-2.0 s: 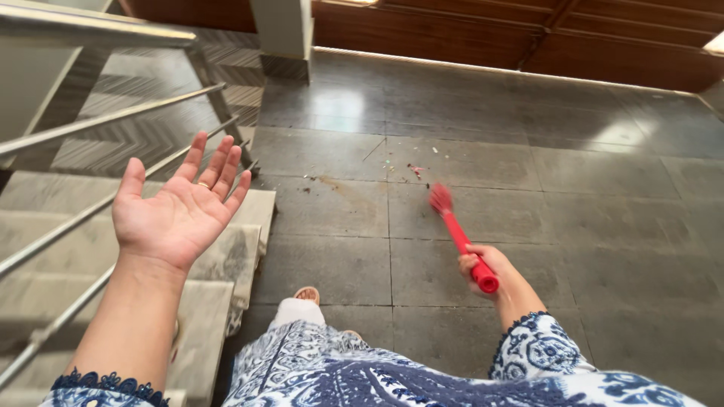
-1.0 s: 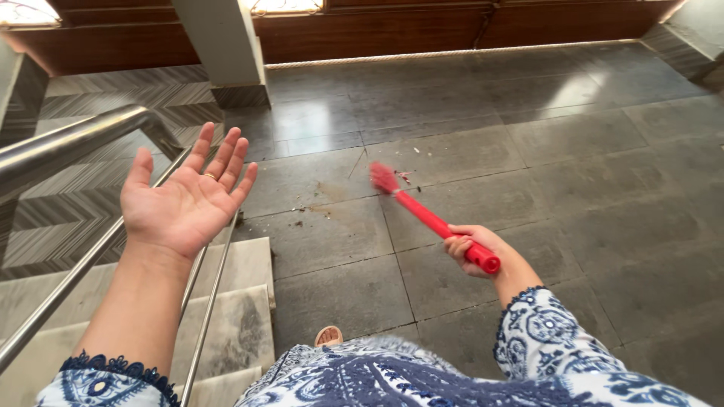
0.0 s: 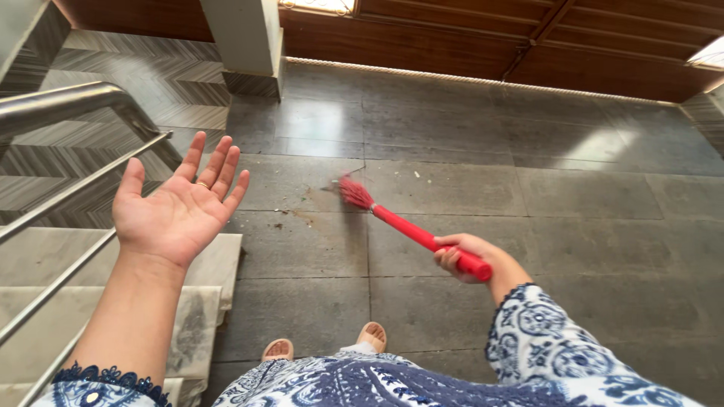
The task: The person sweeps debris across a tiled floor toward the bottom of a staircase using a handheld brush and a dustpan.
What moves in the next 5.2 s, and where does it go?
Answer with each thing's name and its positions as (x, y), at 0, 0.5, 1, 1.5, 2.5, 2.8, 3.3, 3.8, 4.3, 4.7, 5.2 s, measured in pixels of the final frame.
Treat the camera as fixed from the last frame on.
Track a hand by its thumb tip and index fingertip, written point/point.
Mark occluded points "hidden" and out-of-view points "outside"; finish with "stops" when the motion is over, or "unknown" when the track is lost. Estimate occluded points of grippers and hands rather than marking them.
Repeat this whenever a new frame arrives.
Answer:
red hand broom: (408, 230) (491, 225) (425, 233) (451, 193) (380, 168) (408, 166) (443, 156) (405, 121) (465, 115) (411, 124) (393, 100)
left hand: (135, 157)/(203, 135) (155, 156)/(221, 133) (178, 163)/(239, 142) (155, 161)/(221, 134) (166, 136)/(220, 113) (196, 93)/(245, 77) (205, 57)/(249, 42) (236, 45)/(275, 29) (270, 53)/(300, 33) (277, 62)/(306, 41) (266, 96)/(291, 67)
right hand: (435, 238)/(445, 249) (500, 233)/(505, 244) (436, 255)/(439, 254) (465, 203)/(469, 209) (401, 178)/(397, 176) (422, 174)/(424, 181) (448, 162)/(453, 167) (437, 123)/(431, 125) (471, 120)/(477, 124) (429, 133)/(428, 136) (412, 103)/(415, 109)

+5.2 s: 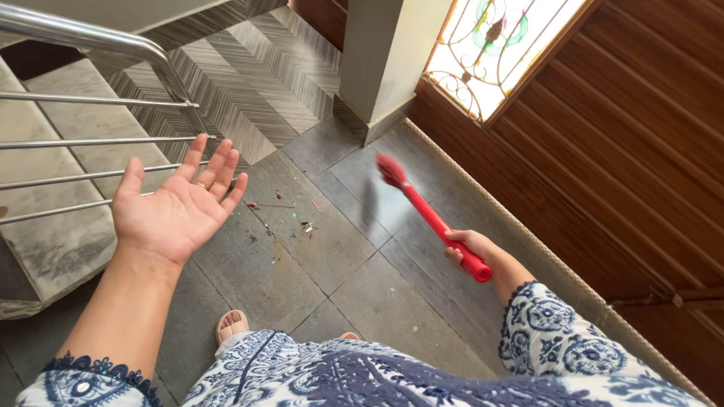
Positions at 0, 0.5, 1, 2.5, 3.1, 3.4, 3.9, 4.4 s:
red hand broom: (428, 215) (439, 231) (418, 190) (377, 225) (383, 234) (400, 225) (355, 238) (457, 221)
left hand: (134, 158)/(202, 138) (52, 191)/(128, 164) outside/(73, 217) outside/(67, 199) outside/(72, 179) outside/(14, 213) outside/(67, 167) (106, 107)/(183, 86)
right hand: (447, 233)/(448, 241) (455, 241)/(460, 250) (430, 203)/(437, 206) (400, 253)/(394, 237) (410, 263)/(409, 243) (412, 247)/(417, 248) (392, 266)/(383, 247) (476, 246)/(483, 253)

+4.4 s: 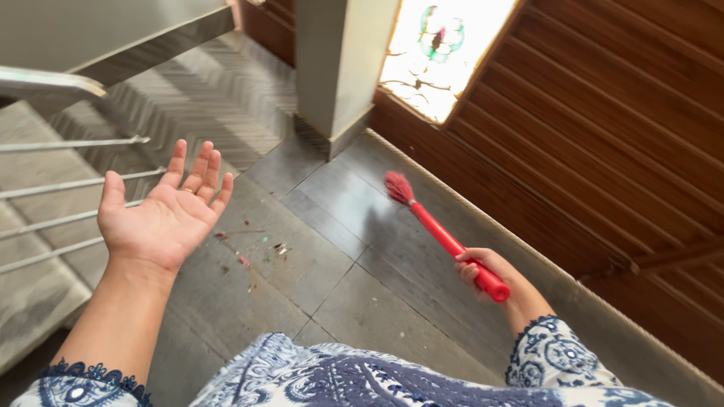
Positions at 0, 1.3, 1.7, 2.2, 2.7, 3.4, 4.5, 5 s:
red hand broom: (439, 234) (516, 196) (501, 221) (435, 264) (398, 282) (423, 327) (360, 316) (362, 308)
left hand: (108, 171)/(181, 144) (308, 143)/(351, 116) (290, 207)/(333, 168) (241, 335)/(294, 269) outside outside outside outside
right hand: (459, 255)/(466, 260) (531, 206)/(540, 208) (514, 230)/(523, 228) (468, 272)/(459, 268) (438, 305)/(415, 280) (459, 329)/(439, 313) (394, 285)/(401, 280) (398, 295)/(389, 284)

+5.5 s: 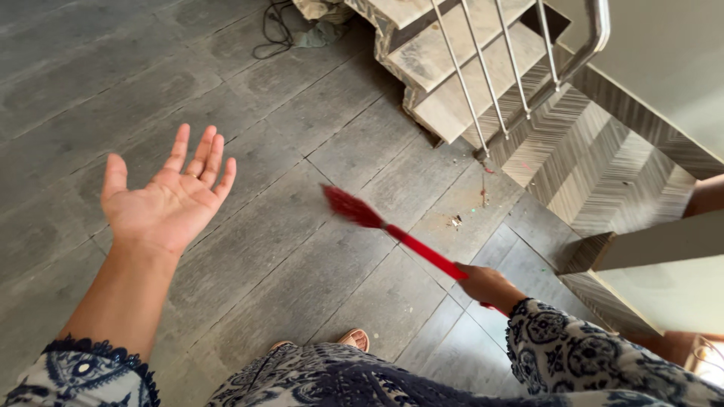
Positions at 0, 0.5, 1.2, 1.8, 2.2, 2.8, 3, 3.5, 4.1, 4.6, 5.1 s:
red hand broom: (416, 246) (491, 221) (391, 219) (497, 232) (488, 290) (467, 329) (468, 331) (492, 292) (545, 231) (561, 206) (496, 244)
left hand: (111, 154)/(188, 124) (101, 162)/(178, 134) (86, 153)/(172, 120) (140, 143)/(216, 122) (204, 134)/(278, 120) (226, 175)/(305, 162) (243, 175)/(318, 161) (296, 179)/(364, 156) (289, 164)/(345, 135) (321, 126)/(376, 100) (329, 156)/(377, 125)
right hand: (462, 277)/(454, 264) (499, 247)/(500, 249) (423, 250)/(419, 241) (502, 262)/(510, 254) (515, 341)/(521, 334) (529, 397)/(540, 398) (539, 391)/(548, 389) (551, 333)/(559, 332) (584, 254)/(598, 257) (577, 223)/(581, 238) (560, 260)/(537, 247)

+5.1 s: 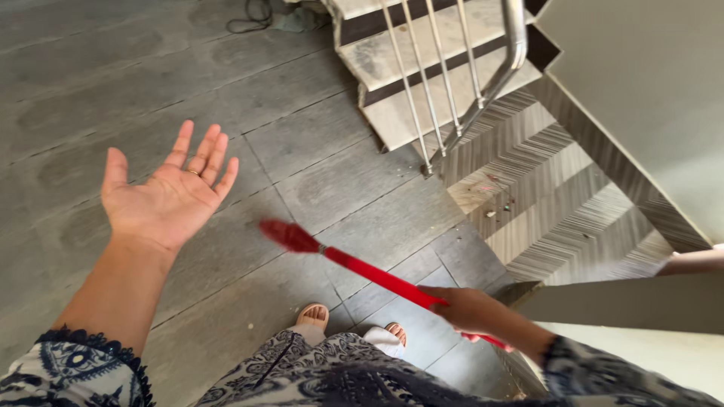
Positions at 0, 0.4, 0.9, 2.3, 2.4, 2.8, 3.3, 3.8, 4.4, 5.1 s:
red hand broom: (376, 276) (439, 250) (533, 258) (485, 316) (510, 313) (466, 273) (450, 209) (476, 221) (523, 255) (592, 257)
left hand: (112, 150)/(192, 126) (88, 158)/(173, 130) (153, 144)/(222, 128) (227, 100)/(290, 94) (215, 101)/(277, 95) (187, 122)/(256, 109) (166, 146)/(234, 122) (204, 130)/(267, 107) (211, 87)/(272, 79) outside
right hand: (432, 307)/(421, 288) (510, 291)/(490, 279) (554, 322)/(544, 296) (522, 389)/(526, 378) (517, 355)/(519, 354) (501, 303)/(490, 287) (474, 242)/(472, 235) (523, 261)/(517, 244) (544, 304)/(547, 286) (570, 281)/(578, 278)

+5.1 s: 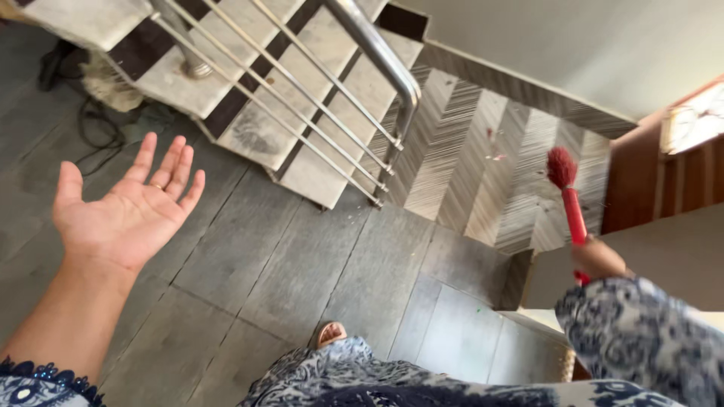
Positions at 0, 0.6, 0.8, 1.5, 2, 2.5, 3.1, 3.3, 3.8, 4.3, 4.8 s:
red hand broom: (572, 211) (506, 197) (481, 186) (435, 201) (496, 208) (365, 177) (539, 223) (493, 190) (383, 177) (374, 219) (442, 195)
left hand: (66, 163)/(153, 139) (159, 95)/(233, 78) (133, 82)/(208, 62) (145, 15)/outside (144, 4)/outside outside outside outside outside outside outside
right hand: (565, 243)/(570, 235) (530, 201)/(535, 209) (504, 183)/(505, 192) (463, 231)/(457, 223) (484, 228)/(487, 229) (391, 202)/(387, 191) (520, 229)/(523, 230) (481, 214)/(483, 211) (420, 207)/(423, 199) (424, 249)/(420, 237) (448, 224)/(451, 223)

